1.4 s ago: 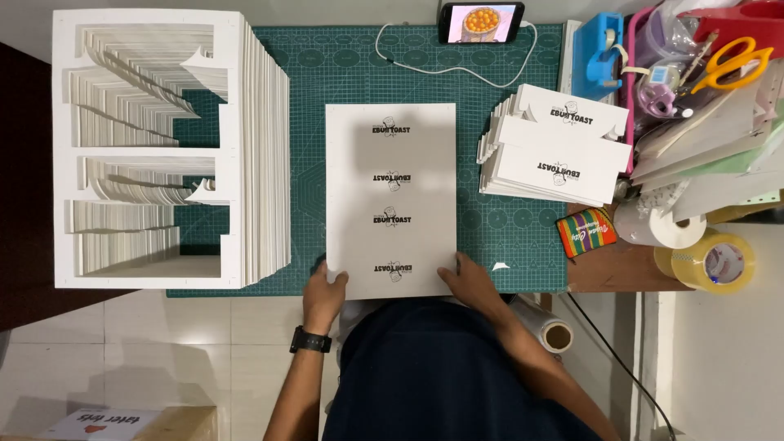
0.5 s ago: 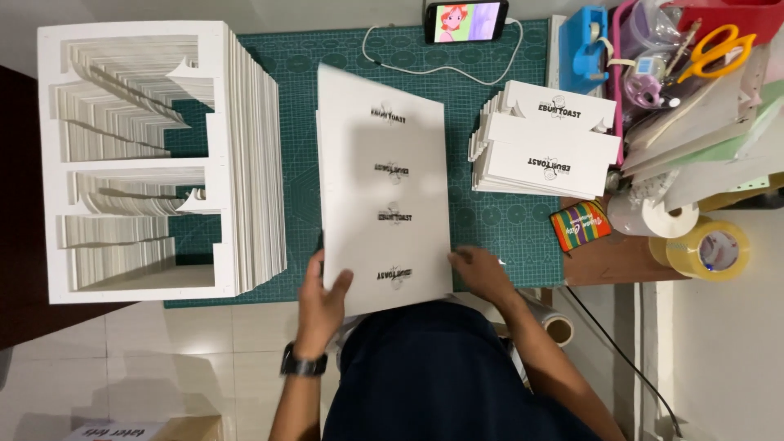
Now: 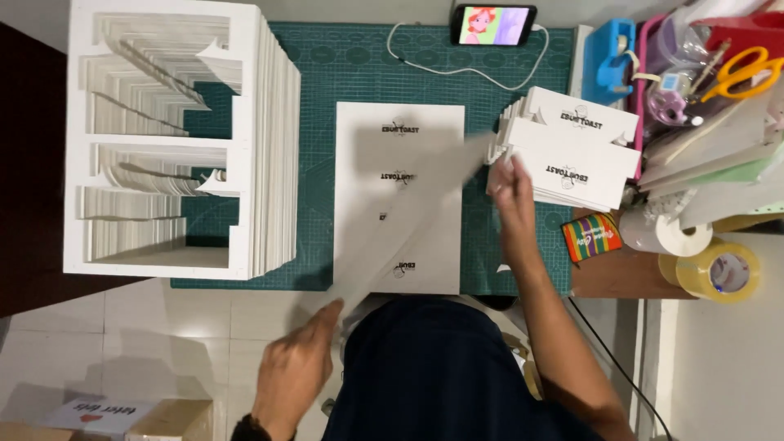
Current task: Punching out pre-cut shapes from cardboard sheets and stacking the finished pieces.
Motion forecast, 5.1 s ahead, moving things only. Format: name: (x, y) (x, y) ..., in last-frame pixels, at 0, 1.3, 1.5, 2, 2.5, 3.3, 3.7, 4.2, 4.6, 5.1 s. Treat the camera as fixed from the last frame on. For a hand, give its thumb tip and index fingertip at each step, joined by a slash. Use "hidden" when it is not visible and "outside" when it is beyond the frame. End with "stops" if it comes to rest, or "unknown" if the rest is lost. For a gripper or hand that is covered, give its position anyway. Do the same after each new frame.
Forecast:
batch of white pre-cut cardboard sheets: (410, 220) (402, 250) (398, 251) (386, 232) (417, 169) (403, 197) (409, 199) (402, 195) (394, 195) (387, 199)
left hand: (310, 336)/(339, 304) (286, 287)/(248, 278) (318, 290)/(286, 279) (344, 255)/(349, 256) (343, 227)/(347, 247) (373, 222)/(355, 222) (364, 224)/(351, 234) (368, 260)/(346, 267) (331, 278)/(321, 284) (360, 273)/(353, 277)
right hand: (503, 189)/(515, 155) (502, 233)/(517, 224) (501, 227)/(519, 223) (571, 234)/(614, 183) (547, 247)/(559, 222) (391, 226)/(396, 242) (367, 240)/(380, 251) (373, 236)/(381, 251) (373, 246)/(381, 262) (370, 281)/(386, 285)

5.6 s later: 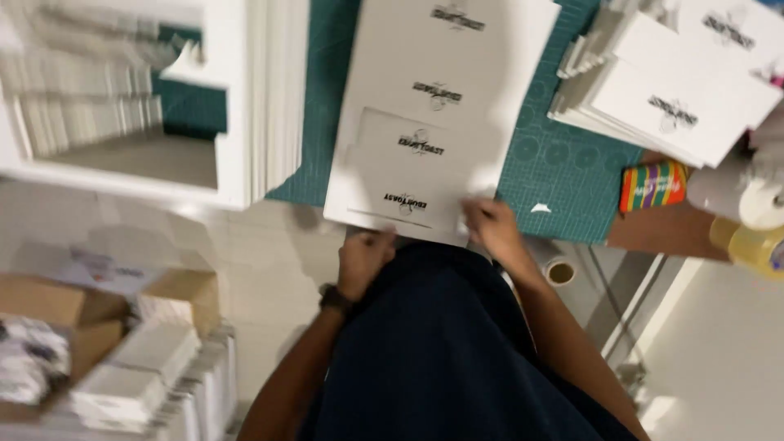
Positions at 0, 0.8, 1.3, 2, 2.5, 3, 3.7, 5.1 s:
left hand: (392, 232)/(386, 245) (456, 231)/(484, 152) (460, 232)/(483, 157) (479, 163)/(427, 97) (474, 159)/(415, 90) (470, 190)/(440, 100) (464, 235)/(463, 149) (353, 205)/(335, 187)
right hand: (467, 204)/(463, 219) (465, 222)/(449, 239) (463, 220)/(452, 241) (479, 177)/(489, 164) (471, 184)/(482, 175) (459, 206)/(469, 199) (461, 210)/(470, 217) (450, 199)/(456, 198)

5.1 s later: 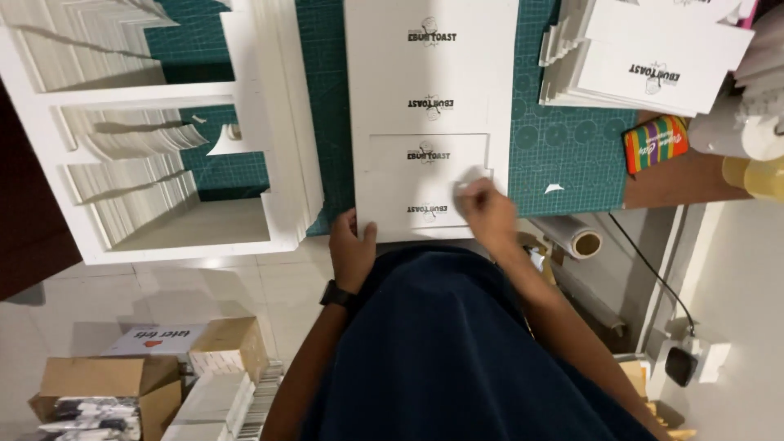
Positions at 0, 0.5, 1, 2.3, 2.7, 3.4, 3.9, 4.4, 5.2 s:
batch of white pre-cut cardboard sheets: (430, 116) (433, 124) (429, 127) (431, 121) (429, 122) (425, 153) (427, 138) (442, 131) (420, 131)
bunch of white printed box blanks: hidden hidden hidden hidden (434, 181) (426, 196) (370, 293) (409, 340) (670, 37)
left hand: (376, 223)/(356, 210) (399, 213)/(385, 199) (382, 210)/(382, 225) (417, 215)/(393, 234) (391, 194)/(386, 222) (407, 222)/(410, 230) (357, 328)/(365, 337) unknown
right hand: (464, 198)/(469, 196) (397, 203)/(401, 211) (389, 223)/(408, 228) (403, 231)/(409, 215) (417, 239)/(429, 234) (452, 184)/(448, 181) (431, 222)/(429, 210) (451, 282)/(415, 241) (653, 81)/(651, 67)

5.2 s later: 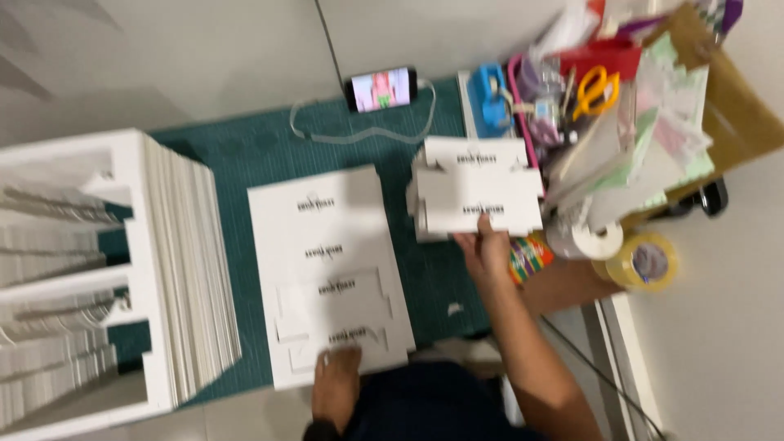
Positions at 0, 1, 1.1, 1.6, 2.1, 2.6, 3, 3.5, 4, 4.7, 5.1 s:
batch of white pre-cut cardboard sheets: (328, 276) (345, 299) (357, 323) (324, 280) (336, 282) (334, 283) (338, 279) (333, 279) (328, 281) (331, 283) (332, 289)
left hand: (352, 374)/(358, 349) (321, 383)/(331, 283) outside/(322, 299) (243, 318)/(255, 287) (274, 274)/(271, 261) (296, 381)/(288, 367) (307, 369)/(297, 367) (309, 366)/(294, 367) (317, 352)/(305, 373) (312, 387)/(280, 370) (388, 360)/(366, 296)
right hand: (481, 215)/(483, 205) (397, 353)/(400, 292) (418, 330)/(421, 296) (404, 319)/(394, 305) (402, 304)/(401, 304) (391, 305)/(411, 304) (397, 304)/(410, 306) (325, 360)/(339, 365) (323, 367)/(333, 369) (408, 337)/(418, 351) (405, 336)/(415, 348)

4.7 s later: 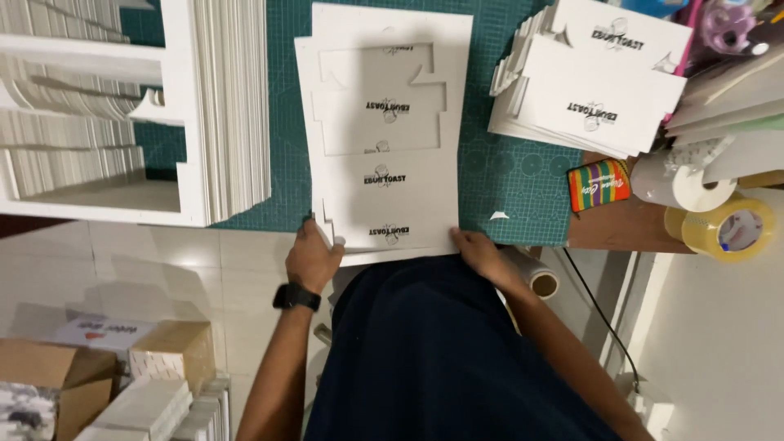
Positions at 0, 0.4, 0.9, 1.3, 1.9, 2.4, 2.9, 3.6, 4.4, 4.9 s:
left hand: (340, 247)/(310, 222) (422, 244)/(419, 174) (428, 239)/(417, 164) (427, 237)/(416, 165) (430, 166)/(359, 131) (431, 165)/(351, 132) (430, 164)/(353, 129) (424, 174)/(372, 129) (438, 205)/(399, 139) (436, 204)/(394, 137)
right hand: (448, 228)/(449, 244) (444, 227)/(446, 240) (450, 228)/(448, 249) (454, 217)/(462, 223) (436, 163)/(449, 164) (438, 168)/(453, 174) (436, 186)/(449, 175) (439, 185)/(452, 172) (444, 176)/(453, 186) (433, 176)/(446, 184)

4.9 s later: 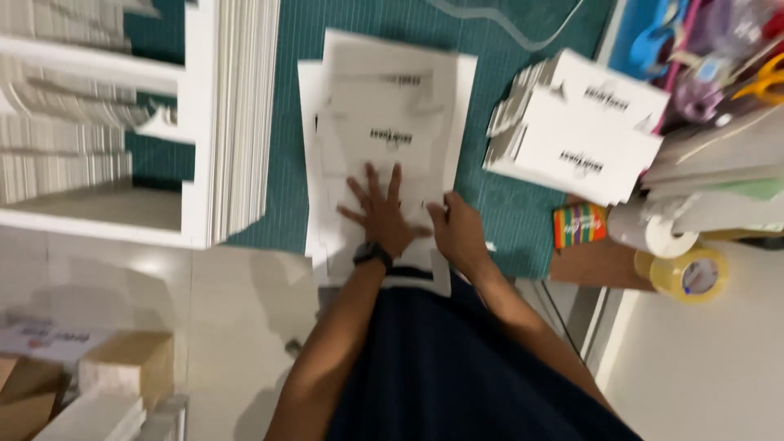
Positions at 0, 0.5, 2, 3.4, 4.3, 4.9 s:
left hand: (430, 226)/(395, 160) (341, 218)/(306, 198) (334, 221)/(317, 205) (342, 216)/(343, 230) (361, 218)/(351, 210) (376, 226)/(375, 220)
right hand: (430, 200)/(441, 208) (431, 208)/(452, 190) (338, 207)/(348, 218) (346, 199)/(352, 208) (378, 234)/(380, 225) (444, 224)/(447, 173)

